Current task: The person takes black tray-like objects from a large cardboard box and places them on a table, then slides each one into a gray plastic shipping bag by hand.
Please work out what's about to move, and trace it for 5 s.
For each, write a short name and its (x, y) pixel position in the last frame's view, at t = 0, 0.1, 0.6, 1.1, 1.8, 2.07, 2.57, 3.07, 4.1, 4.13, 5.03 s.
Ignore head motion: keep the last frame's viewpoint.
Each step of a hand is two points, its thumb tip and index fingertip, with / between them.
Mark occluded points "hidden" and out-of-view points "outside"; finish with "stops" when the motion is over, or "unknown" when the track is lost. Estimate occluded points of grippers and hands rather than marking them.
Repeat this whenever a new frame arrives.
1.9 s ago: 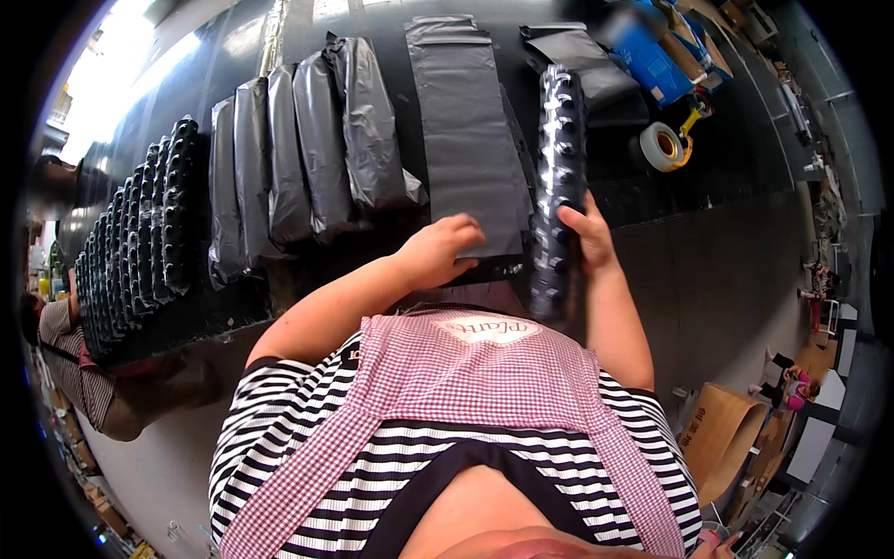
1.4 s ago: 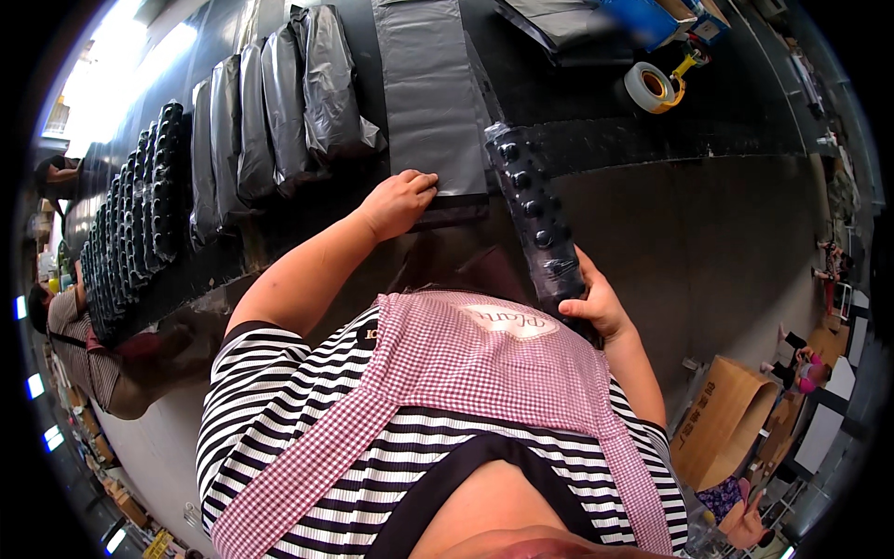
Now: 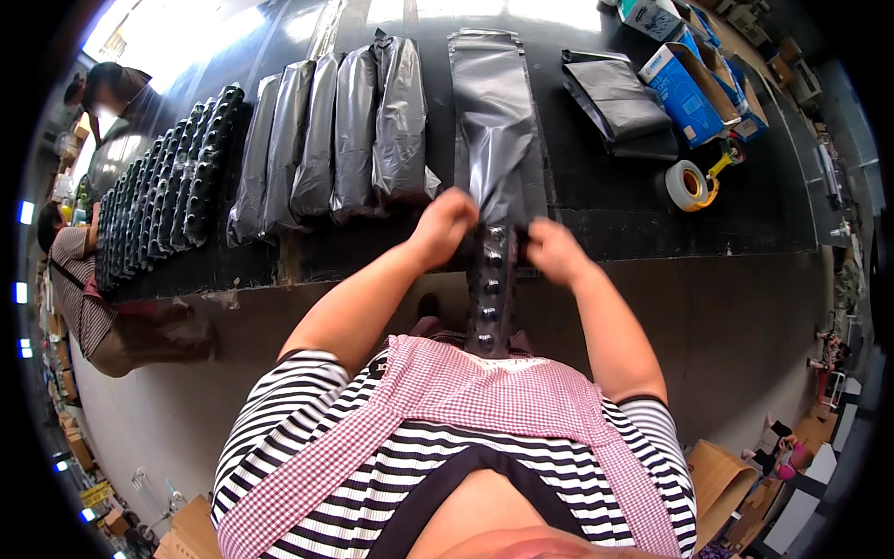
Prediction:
gray plastic shipping bag: (496, 140) (499, 204) (502, 149) (498, 168) (495, 160) (493, 156) (502, 136) (500, 141) (500, 136) (499, 134) (439, 120)
left hand: (469, 221)/(470, 221) (455, 313)/(458, 313) (479, 245)/(478, 225) (471, 292)/(473, 283) (370, 320)/(378, 307) (431, 252)/(446, 233) (450, 230)/(467, 224) (449, 241)/(463, 236) (461, 189)/(457, 190) (461, 190)/(459, 187) (427, 193)/(426, 161)
right hand: (525, 247)/(523, 241) (513, 344)/(507, 335) (517, 277)/(510, 280) (506, 296)/(509, 304) (539, 283)/(538, 275) (523, 247)/(518, 244) (524, 239)/(523, 231) (532, 256)/(529, 256) (520, 204)/(525, 209) (519, 199)/(523, 197) (507, 168)/(524, 157)

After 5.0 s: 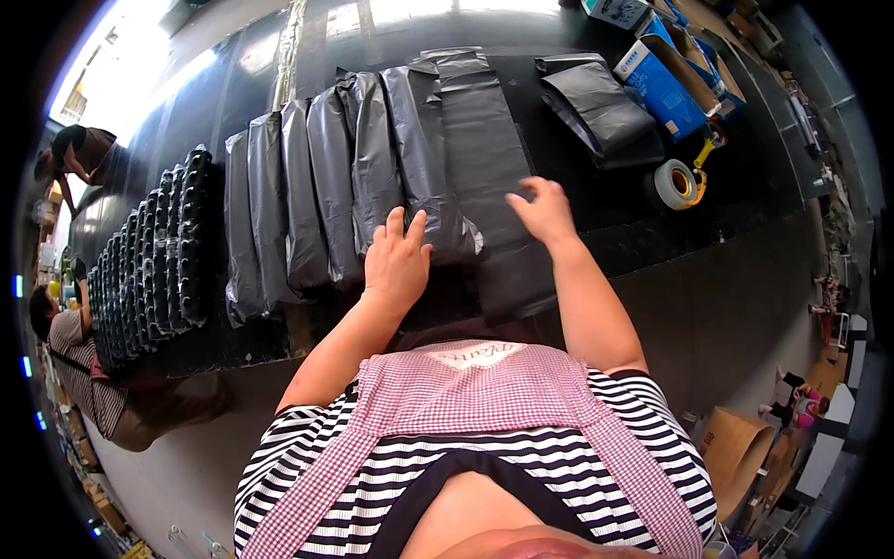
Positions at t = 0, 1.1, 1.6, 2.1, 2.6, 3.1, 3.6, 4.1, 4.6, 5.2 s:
gray plastic shipping bag: (423, 161) (427, 164) (528, 137) (546, 137) stops
stack of flat gray shipping bags: (489, 175) (604, 159) (559, 112) (292, 203) (253, 239) (228, 230) stops
filled gray shipping bag: (240, 226) (245, 218) (348, 182) stops
filled gray shipping bag: (268, 212) (273, 209) (387, 171) (394, 169) stops
filled gray shipping bag: (302, 196) (302, 196) (422, 162) (433, 158) stops
filled gray shipping bag: (335, 186) (335, 186) (461, 152) (474, 150) stops
filled gray shipping bag: (374, 165) (374, 165) (498, 140) (513, 139) stops
black plastic-wrapped tray: (193, 235) (193, 235) (193, 235) (193, 235) (193, 235) (187, 224) (200, 221) (222, 228) (311, 336) (282, 299)
gray plastic shipping bag: hidden hidden hidden hidden (258, 235) (244, 231) (244, 231) (244, 231) (268, 219) (252, 173)
left hand: (427, 247)/(420, 214) (274, 219)/(237, 192) (388, 186)/(339, 152) (256, 298)/(285, 256) (259, 284)/(246, 279) (210, 264)/(182, 260) (226, 271)/(194, 235) (250, 308)/(213, 261) (291, 329)/(289, 324) (255, 236)/(259, 232)
right hand: (501, 203)/(515, 186) (621, 204)/(615, 199) (588, 164)/(582, 150) (320, 175)/(324, 161) (306, 267)/(311, 229) (329, 285)/(316, 261) (262, 304)/(259, 287) (230, 271)/(249, 235) (333, 426)/(352, 354) (309, 376)/(326, 319)

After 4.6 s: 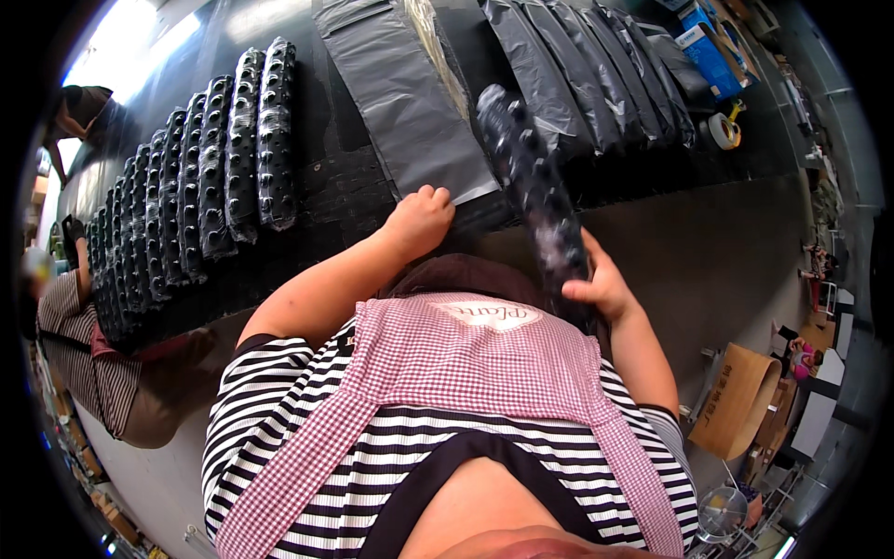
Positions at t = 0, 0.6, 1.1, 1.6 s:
black plastic-wrapped tray: (535, 196) (472, 167) (441, 192) hidden
gray plastic shipping bag: (405, 105) (386, 56) (377, 51) (422, 154)
left hand: (440, 220)/(437, 214) (407, 111)/(410, 108) (383, 99)/(386, 95) (428, 281)/(426, 278)
right hand: (566, 293)/(560, 222) (497, 256)/(516, 193) (448, 103)/(451, 94) (490, 284)/(482, 280)

